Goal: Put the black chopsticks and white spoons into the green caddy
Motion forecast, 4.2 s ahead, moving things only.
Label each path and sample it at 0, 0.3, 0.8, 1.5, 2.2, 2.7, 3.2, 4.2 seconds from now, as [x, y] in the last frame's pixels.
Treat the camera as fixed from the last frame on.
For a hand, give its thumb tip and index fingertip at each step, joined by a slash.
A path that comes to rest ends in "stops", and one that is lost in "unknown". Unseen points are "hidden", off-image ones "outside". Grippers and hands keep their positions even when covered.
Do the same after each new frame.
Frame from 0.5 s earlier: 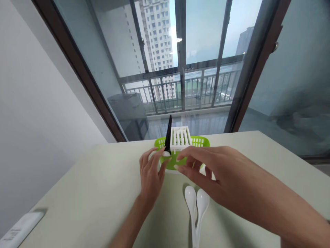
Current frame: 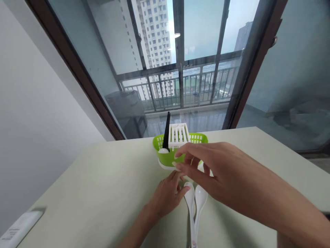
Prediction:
white spoon: [191, 205] [187, 205] [175, 209] [138, 144] [156, 149] stops
white spoon: [200, 206] [200, 206] [200, 206] [200, 206] [200, 206] [200, 206] [187, 207] [150, 138]
left hand: [187, 188]/[189, 178] [183, 187]/[186, 189] [177, 187]/[178, 191] [134, 146]/[138, 144] [151, 151]/[152, 146] unknown
right hand: [182, 164]/[177, 166] [182, 164]/[178, 167] [181, 169]/[180, 176] [182, 190]/[175, 187] [177, 191]/[171, 190] [179, 182]/[174, 186] [187, 174]/[178, 175] [192, 171]/[188, 173]

